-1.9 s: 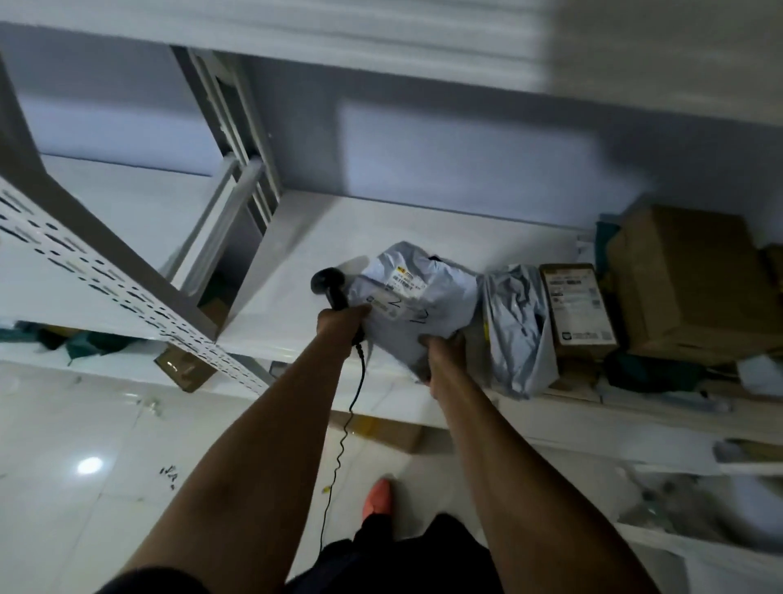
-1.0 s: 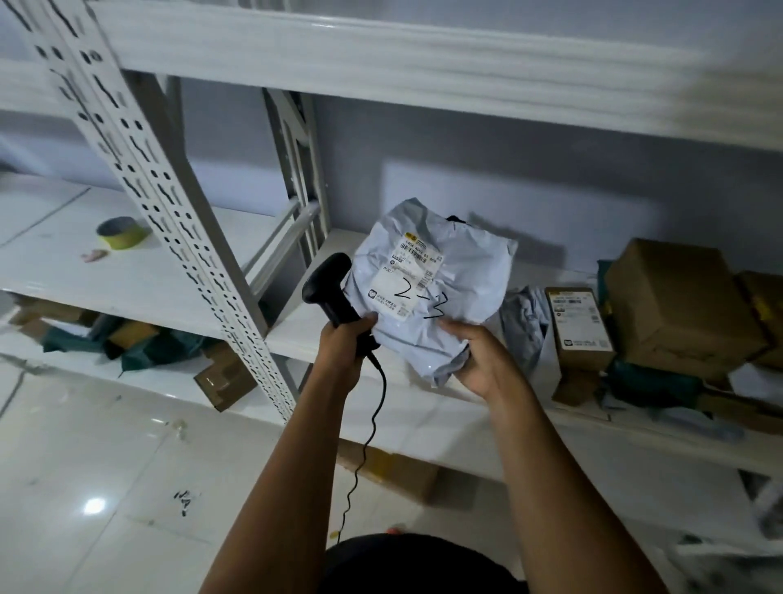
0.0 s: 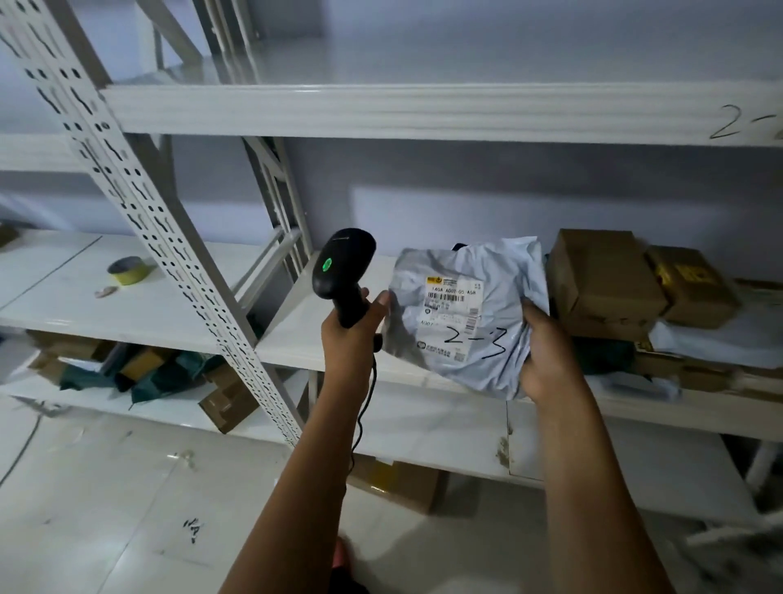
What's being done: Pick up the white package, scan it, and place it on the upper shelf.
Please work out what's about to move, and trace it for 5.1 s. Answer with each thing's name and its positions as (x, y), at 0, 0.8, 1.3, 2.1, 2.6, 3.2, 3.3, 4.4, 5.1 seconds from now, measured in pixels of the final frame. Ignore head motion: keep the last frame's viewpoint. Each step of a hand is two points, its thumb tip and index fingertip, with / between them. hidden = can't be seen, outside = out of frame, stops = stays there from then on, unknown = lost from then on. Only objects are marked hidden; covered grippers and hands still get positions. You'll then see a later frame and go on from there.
black corded barcode scanner: (346, 284) (366, 267) (382, 279) (477, 329) (490, 319) (383, 272) (373, 274) (359, 296) (362, 310)
large white mailer bag marked 2-3: (465, 316) (495, 319) (504, 335) (578, 339) (602, 348) (546, 333) (530, 323) (417, 288) (417, 255)
left hand: (384, 297)/(373, 294) (420, 296)/(404, 307) (427, 315)/(411, 315) (499, 333)/(475, 363) (510, 331)/(490, 358) (406, 283)/(396, 272) (397, 281)/(389, 274) (355, 286)/(362, 280) (390, 217)/(397, 230)
right hand: (508, 292)/(498, 306) (540, 291)/(522, 288) (535, 306)/(525, 303) (592, 324)/(616, 320) (613, 332)/(627, 340) (564, 319)/(578, 315) (552, 308)/(562, 303) (418, 264)/(431, 278) (463, 201)/(479, 222)

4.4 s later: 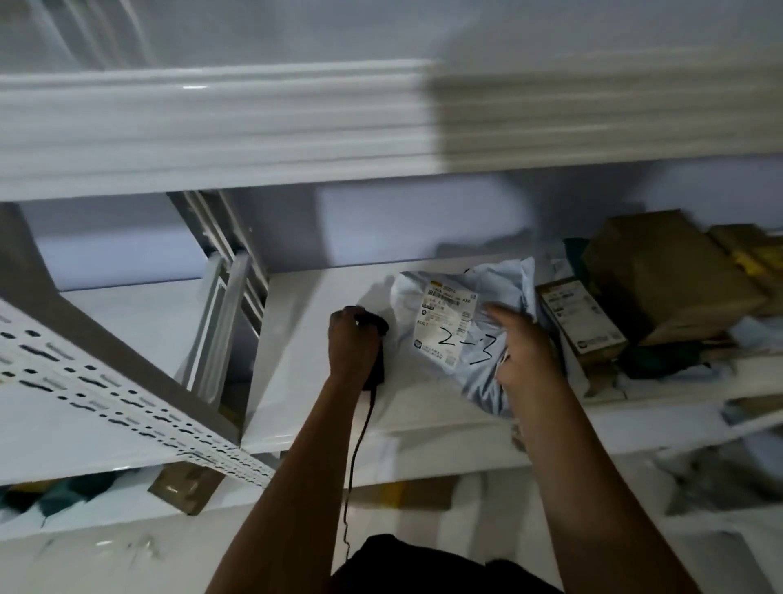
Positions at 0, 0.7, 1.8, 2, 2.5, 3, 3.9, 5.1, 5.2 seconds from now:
large white mailer bag marked 2-3: (471, 331) (491, 297) (782, 140) (751, 35) outside (515, 69) (542, 68) (541, 70) (534, 84)
left hand: (370, 332)/(372, 319) (472, 265)/(487, 285) unknown
right hand: (472, 302)/(480, 310) (591, 230)/(566, 242) unknown

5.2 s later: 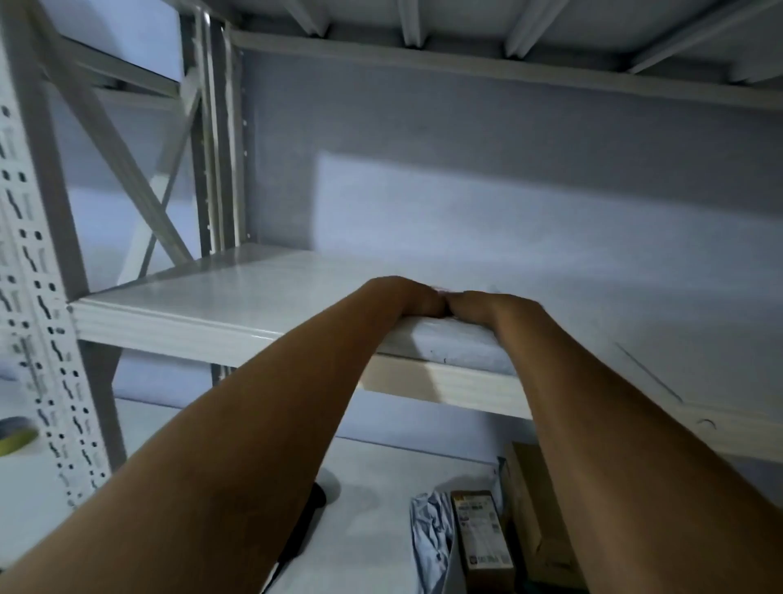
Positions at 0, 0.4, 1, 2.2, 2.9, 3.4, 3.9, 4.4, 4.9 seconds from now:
black corded barcode scanner: (307, 517) (307, 517) (307, 517) (307, 517) (307, 517) (302, 508) (305, 511) (307, 477) (288, 437)
large white mailer bag marked 2-3: (447, 337) (449, 333) (446, 335) (448, 312) (469, 312) stops
small white mailer bag with yellow fragile sticker: (436, 543) (436, 543) (436, 543) (436, 543) (436, 543) (436, 543) (417, 531) (372, 474) (340, 446)
left hand: (448, 309)/(446, 305) (449, 309)/(407, 293) (443, 308)/(405, 290) (399, 299)/(393, 317) outside (293, 549)/(291, 543) (303, 541)/(289, 537) (320, 477)/(329, 492) (313, 469)/(291, 472)
right hand: (439, 293)/(444, 295) (451, 301)/(478, 297) (448, 307)/(476, 307) (474, 307)/(484, 322) (410, 585)/(449, 554) outside/(436, 568) (393, 576)/(388, 574) (372, 516)/(388, 516) (353, 493)/(365, 467)

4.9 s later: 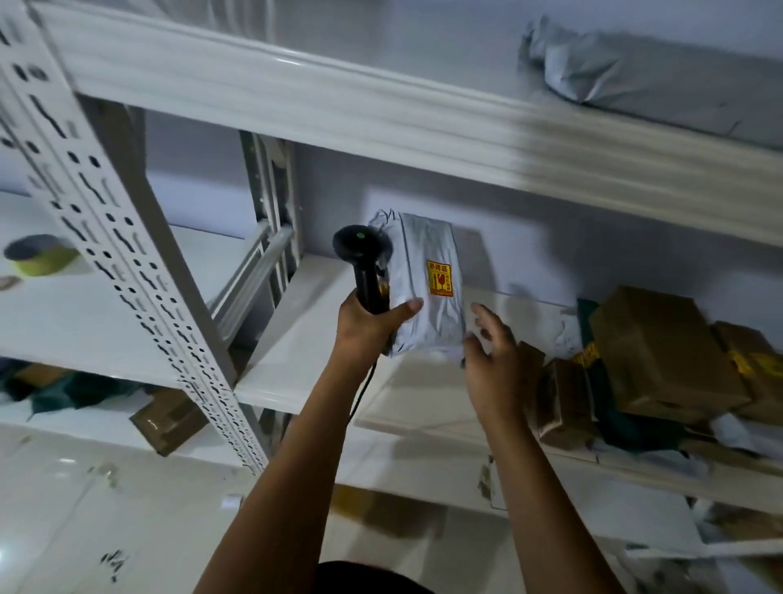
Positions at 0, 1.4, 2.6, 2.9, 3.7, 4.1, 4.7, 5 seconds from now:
black corded barcode scanner: (366, 269) (434, 302) (436, 337) (457, 350) (419, 304) (427, 292) (425, 289) (414, 306)
small white mailer bag with yellow fragile sticker: (420, 282) (503, 326) (545, 360) (536, 361) (540, 344) (540, 345) (538, 343) (526, 347)
left hand: (416, 305)/(389, 308) (444, 298)/(450, 319) (454, 331)/(455, 349) (471, 344)/(469, 372) (425, 292)/(432, 320) (431, 281)/(437, 309) (427, 280)/(434, 305) (417, 296)/(425, 313)
right hand: (462, 332)/(472, 306) (510, 393)/(525, 357) (555, 440)/(580, 396) (546, 432)/(573, 390) (535, 396)/(560, 366) (529, 395)/(560, 370) (526, 391)/(554, 364) (518, 396)/(541, 368)

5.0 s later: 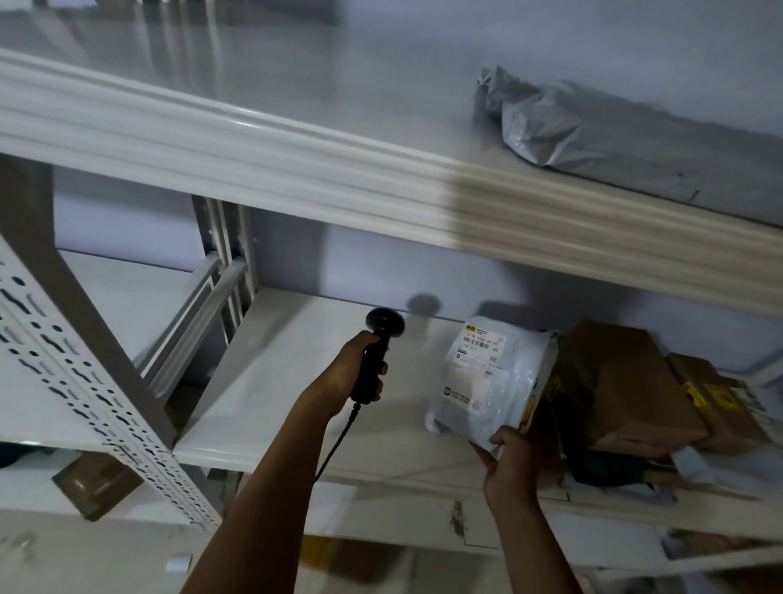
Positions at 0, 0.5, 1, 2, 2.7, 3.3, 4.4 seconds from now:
black corded barcode scanner: (376, 350) (364, 391) (376, 401) stops
small white mailer bag with yellow fragile sticker: (493, 382) (441, 408) (493, 423) outside outside outside outside
left hand: (379, 339)/(388, 357) (368, 403)/(363, 403) (442, 400)/(440, 403) outside outside outside outside
right hand: (487, 442)/(508, 408) (466, 463)/(459, 438) (520, 481)/(515, 453) outside outside outside outside

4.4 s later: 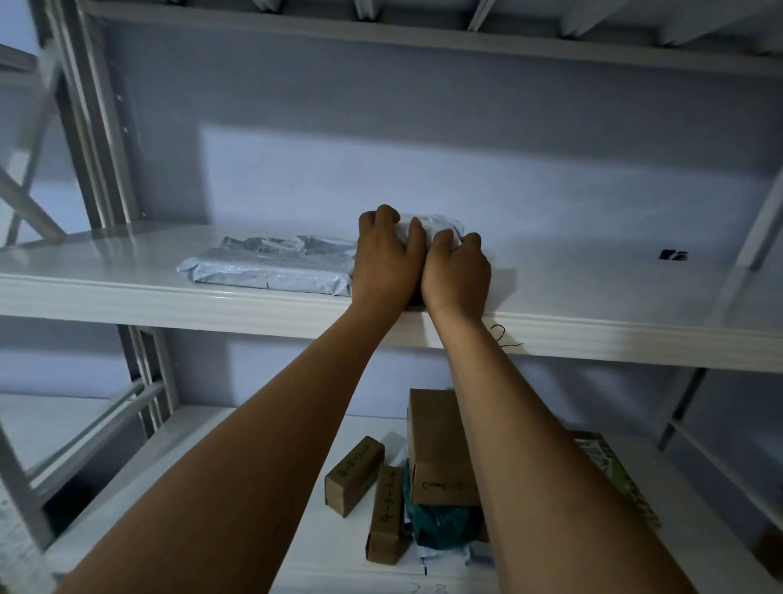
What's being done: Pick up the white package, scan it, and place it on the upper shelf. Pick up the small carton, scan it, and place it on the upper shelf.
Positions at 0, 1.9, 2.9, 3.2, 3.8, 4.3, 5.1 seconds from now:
black corded barcode scanner: (230, 481) (230, 481) (245, 466) (259, 460) outside outside outside
small brown carton with white label: (355, 473) (351, 461) (326, 468) (333, 479) outside outside outside
left hand: (412, 223)/(399, 224) (313, 467)/(320, 468) (258, 475)/(256, 482) (274, 454)/(276, 459) outside outside outside
right hand: (451, 231)/(452, 245) (331, 474)/(333, 481) (325, 503)/(324, 495) (327, 521)/(331, 499) outside outside outside

